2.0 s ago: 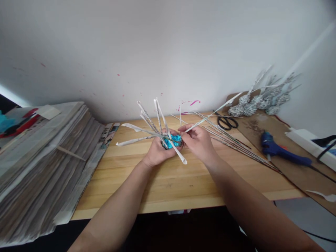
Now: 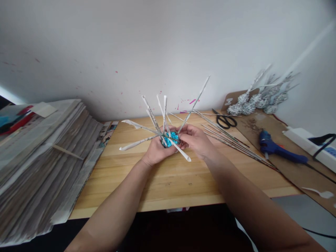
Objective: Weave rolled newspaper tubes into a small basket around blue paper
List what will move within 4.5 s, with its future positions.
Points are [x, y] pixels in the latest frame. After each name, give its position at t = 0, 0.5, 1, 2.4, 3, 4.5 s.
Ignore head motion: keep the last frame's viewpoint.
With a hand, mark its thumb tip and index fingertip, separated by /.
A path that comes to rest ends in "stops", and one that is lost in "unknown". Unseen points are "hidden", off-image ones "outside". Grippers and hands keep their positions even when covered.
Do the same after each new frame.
woven newspaper basket with blue paper core: [171, 139] [169, 137] [170, 136] [169, 135] [170, 135] [171, 132]
left hand: [183, 148]/[176, 131] [180, 143]/[174, 130] [182, 150]/[173, 131] [175, 144]/[172, 134] [175, 137]/[173, 133] [171, 132]/[171, 124]
right hand: [176, 136]/[178, 133] [177, 136]/[173, 133] [169, 143]/[167, 130] [171, 143]/[166, 145] [177, 137]/[171, 138] [176, 136]/[175, 135]

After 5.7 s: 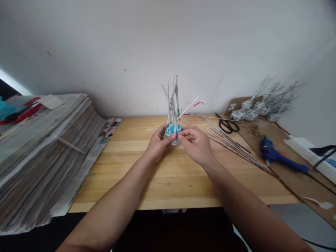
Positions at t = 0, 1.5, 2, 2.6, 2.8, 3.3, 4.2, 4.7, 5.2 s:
blue hot glue gun: [277, 155] [277, 155] [292, 162] hidden [214, 182] [196, 168] stops
right hand: [180, 136]/[179, 137] [251, 146]/[249, 141] [297, 167]/[300, 154] [237, 180]/[231, 169] [206, 174]/[203, 170] [198, 165]/[200, 164] [197, 165]/[203, 166] stops

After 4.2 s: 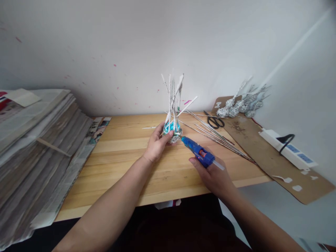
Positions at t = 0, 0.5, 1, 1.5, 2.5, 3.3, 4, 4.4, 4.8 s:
blue hot glue gun: [198, 150] [198, 151] [198, 151] [199, 151] [199, 152] [261, 139] [253, 135] stops
right hand: [191, 157]/[196, 158] [191, 157]/[196, 159] [191, 157]/[194, 158] [192, 157]/[195, 159] [193, 157]/[196, 158] [259, 144]/[262, 135] [228, 138]/[225, 138] [169, 151]/[176, 122] [164, 139]/[170, 122]

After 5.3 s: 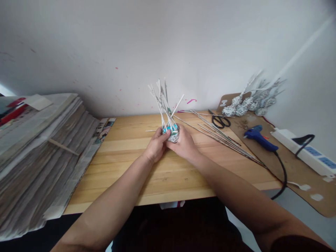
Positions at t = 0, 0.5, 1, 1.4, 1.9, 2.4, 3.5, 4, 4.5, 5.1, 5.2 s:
woven newspaper basket with blue paper core: [171, 132] [170, 131] [170, 132] [168, 128] [172, 128] [164, 126] [165, 128] [164, 128] [165, 129] stops
rolled newspaper tube: hidden hidden hidden hidden hidden hidden hidden [229, 138] [228, 135] [212, 136] [212, 136]
left hand: [172, 130]/[170, 128] [171, 130]/[168, 128] [169, 130]/[168, 127] [163, 125]/[167, 125] [166, 126]/[170, 126] [156, 123]/[165, 122] [167, 127]/[159, 125] [166, 127]/[159, 126] [168, 127]/[161, 126] [171, 129]/[163, 125] [171, 129]/[163, 125]
right hand: [165, 141]/[171, 126] [163, 140]/[171, 122] [174, 125]/[169, 122] [166, 137]/[172, 121] [165, 138]/[173, 128] [168, 136]/[173, 118] [198, 121]/[195, 120] [211, 132]/[208, 131] [205, 122]/[202, 122] [182, 132]/[180, 133] [182, 132]/[179, 133]

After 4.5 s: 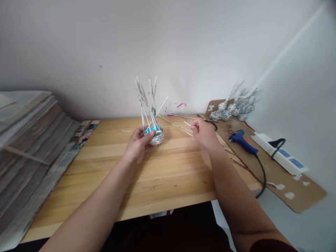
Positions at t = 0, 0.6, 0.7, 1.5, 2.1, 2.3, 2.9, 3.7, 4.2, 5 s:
woven newspaper basket with blue paper core: [154, 134] [156, 134] [156, 134] [151, 132] [142, 125] [137, 124] [140, 125] [148, 127] [148, 127] [151, 129]
rolled newspaper tube: [216, 139] [201, 140] [201, 141] [211, 134] hidden hidden hidden hidden hidden hidden
rolled newspaper tube: [193, 137] [193, 137] [193, 137] [193, 137] [200, 154] [193, 152] [203, 156] [200, 154] [201, 154] [203, 155]
left hand: [157, 132]/[151, 130] [160, 133]/[153, 129] [160, 133]/[152, 128] [156, 130]/[147, 127] [145, 124]/[134, 121] [141, 122]/[131, 120] [143, 123]/[134, 121] [150, 127]/[142, 121] [152, 128]/[144, 122] [154, 131]/[146, 123]
right hand: [194, 126]/[192, 126] [172, 136]/[169, 137] [171, 136]/[169, 137] [184, 130]/[181, 131] [158, 142]/[160, 141] [150, 142]/[152, 140] [167, 124]/[163, 124] [162, 128]/[164, 132] stops

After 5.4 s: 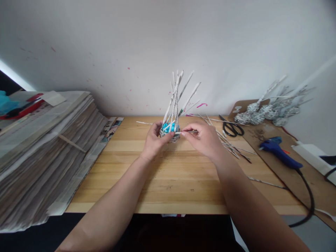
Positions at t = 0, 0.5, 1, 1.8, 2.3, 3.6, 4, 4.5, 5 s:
rolled newspaper tube: [229, 166] [230, 168] [230, 169] [231, 171] [232, 172] [234, 176] stops
left hand: [175, 132]/[167, 124] [176, 133]/[167, 124] [177, 133]/[168, 124] [178, 134]/[169, 125] [178, 134]/[169, 125] [181, 138]/[171, 126] [181, 138]/[172, 127] [180, 137]/[171, 127] [179, 137]/[171, 126]

